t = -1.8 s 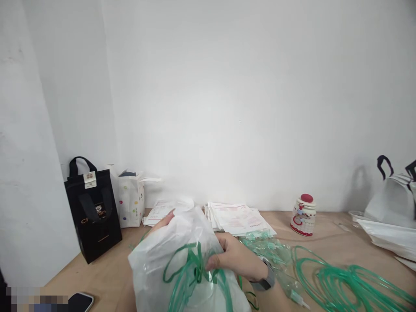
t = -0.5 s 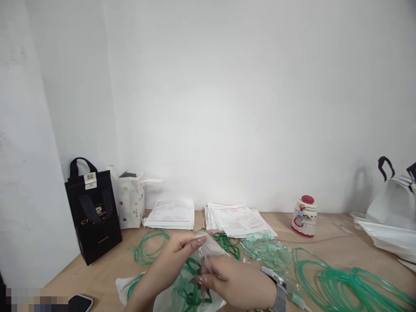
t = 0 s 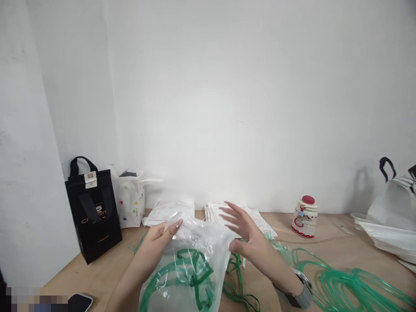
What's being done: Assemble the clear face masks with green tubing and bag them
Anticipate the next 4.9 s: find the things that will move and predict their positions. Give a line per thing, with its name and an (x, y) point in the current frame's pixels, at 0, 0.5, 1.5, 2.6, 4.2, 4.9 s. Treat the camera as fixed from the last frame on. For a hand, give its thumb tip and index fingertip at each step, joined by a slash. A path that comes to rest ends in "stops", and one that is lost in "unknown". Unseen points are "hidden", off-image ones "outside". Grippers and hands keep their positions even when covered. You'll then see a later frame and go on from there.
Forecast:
white and clear packaging pouch: (188, 269) hidden hidden (177, 205) stops
clear face mask: hidden hidden hidden (212, 238) (185, 215) (190, 216)
metal nose clip: hidden hidden hidden hidden (244, 254) (241, 236)
right hand: (223, 239)/(224, 207) (235, 214)/(234, 204) (289, 229)/(282, 210) (227, 230)/(214, 223) (241, 250)/(242, 244) unknown

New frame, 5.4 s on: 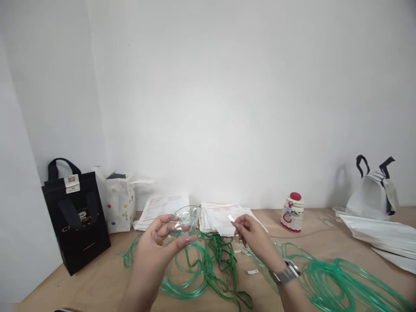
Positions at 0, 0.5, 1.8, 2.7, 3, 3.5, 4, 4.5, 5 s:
clear face mask: (185, 222) (199, 240) (195, 252) (190, 261) (189, 258) (192, 256) (196, 262) (203, 264) (207, 264)
metal nose clip: (231, 219) (215, 236) (203, 254) (203, 251) (200, 250) (201, 247) (200, 250) (208, 254) (210, 253)
left hand: (192, 231)/(177, 219) (209, 250)/(197, 229) (193, 238)/(190, 233) (191, 238)/(187, 233) (191, 238)/(187, 232) (193, 237)/(193, 233) (197, 243)/(197, 253) (204, 246)/(196, 260) (202, 244)/(199, 258)
right hand: (231, 221)/(230, 224) (223, 237)/(229, 234) (222, 230)/(203, 234) (228, 249)/(204, 254) (211, 247)/(200, 253) (205, 243)/(209, 256) (215, 241)/(207, 250) (215, 240)/(219, 256) (219, 236)/(218, 253)

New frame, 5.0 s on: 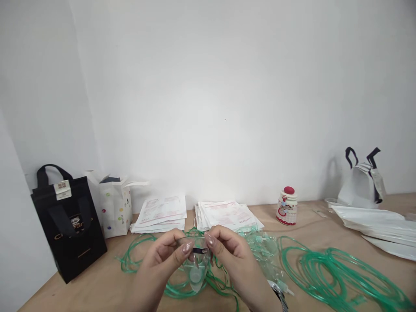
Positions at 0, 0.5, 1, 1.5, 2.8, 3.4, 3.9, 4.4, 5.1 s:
clear face mask: (197, 261) (195, 259) (199, 264) (200, 264) (205, 277) (200, 277) (199, 273) (200, 275) (172, 234)
metal nose clip: (200, 250) (198, 247) (199, 248) (197, 249) (204, 261) (201, 259) (198, 256) (201, 257) (159, 228)
left hand: (191, 242)/(189, 256) (193, 242)/(183, 259) (188, 237)/(195, 247) (187, 241)/(193, 251) (192, 248)/(196, 262) (196, 250)/(193, 268) (184, 237)/(198, 243) (202, 252)/(198, 266) (172, 241)/(163, 229)
right hand: (207, 233)/(209, 250) (207, 234)/(207, 253) (208, 238)/(212, 253) (208, 237)/(216, 254) (215, 245)/(220, 260) (212, 238)/(205, 262) (206, 234)/(199, 252) (206, 235)/(205, 256) (203, 229)/(198, 231)

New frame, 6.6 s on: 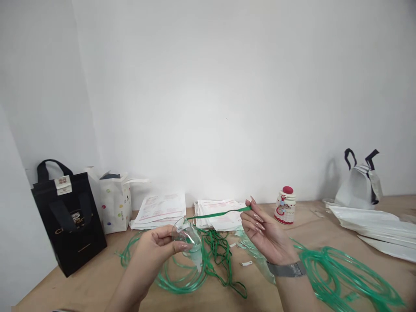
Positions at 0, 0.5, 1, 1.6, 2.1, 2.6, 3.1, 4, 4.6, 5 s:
clear face mask: (188, 240) (157, 226) (147, 214) (184, 226) (199, 226) (201, 228) (201, 229) (204, 231) (202, 231) (196, 237)
metal nose clip: (180, 230) hidden hidden (173, 219) (187, 216) (194, 220) (194, 225) (198, 227) (199, 233) (200, 237)
green elastic strap: (221, 213) (216, 209) (262, 266) (226, 283) (221, 259) (223, 256) (222, 256) (223, 256) (220, 261) (205, 258)
left hand: (191, 241)/(190, 237) (157, 224)/(157, 220) (150, 216)/(141, 213) (176, 218)/(183, 215) (186, 228)/(193, 223) (193, 231)/(200, 226) (192, 231)/(200, 226) (201, 238)/(206, 228) (196, 235)/(202, 228) (188, 232)/(195, 230)
right hand: (250, 203)/(251, 202) (266, 198)/(268, 197) (285, 197)/(284, 192) (203, 238)/(203, 242) (207, 248)/(203, 250) (209, 246)/(203, 248) (208, 248)/(202, 253) (213, 251)/(208, 258) (208, 250)/(197, 242) (203, 257)/(195, 249)

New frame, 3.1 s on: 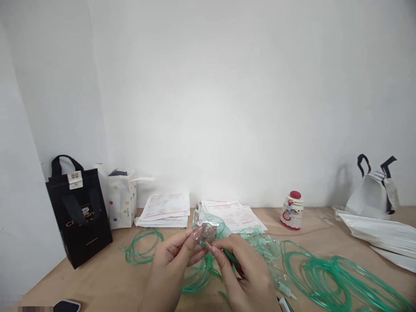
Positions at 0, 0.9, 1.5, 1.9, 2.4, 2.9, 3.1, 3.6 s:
clear face mask: (209, 229) (213, 231) (211, 231) (205, 236) (199, 255) (198, 260) (201, 260) (205, 255)
metal nose clip: (203, 224) (207, 227) (208, 233) (208, 237) (210, 243) (212, 246) (213, 250) (214, 244)
green elastic strap: (231, 257) (231, 257) (229, 263) (213, 258) (189, 273) (181, 269) (180, 260) (189, 266)
left hand: (201, 230)/(208, 226) (211, 238)/(214, 229) (205, 235)/(211, 228) (196, 231)/(203, 230) (185, 228)/(189, 224) (180, 223)/(185, 219) (169, 217)/(175, 211) (186, 226)/(193, 225)
right hand: (217, 249)/(210, 254) (222, 252)/(216, 258) (217, 251)/(206, 242) (212, 257)/(204, 249) (216, 235)/(208, 249) (223, 239)/(224, 252) (224, 242)/(224, 257) (224, 237)/(224, 250)

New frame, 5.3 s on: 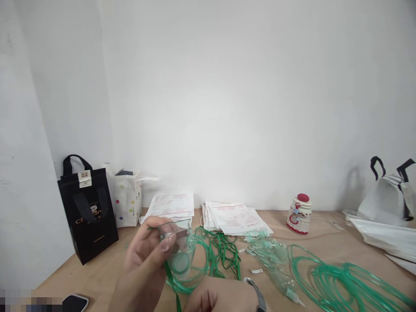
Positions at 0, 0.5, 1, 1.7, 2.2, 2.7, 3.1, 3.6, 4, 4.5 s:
clear face mask: (178, 249) (159, 251) (135, 253) (193, 261) (191, 265) (196, 264) (197, 256) (204, 263) (197, 257) (197, 255)
metal nose clip: (178, 234) (158, 234) (135, 234) (197, 245) (191, 244) (197, 243) (199, 236) (209, 240) (195, 234) (195, 234)
green elastic strap: (172, 282) (215, 239) (204, 246) (232, 287) (228, 294) (221, 294) (224, 284) (219, 291) (222, 284) (223, 295)

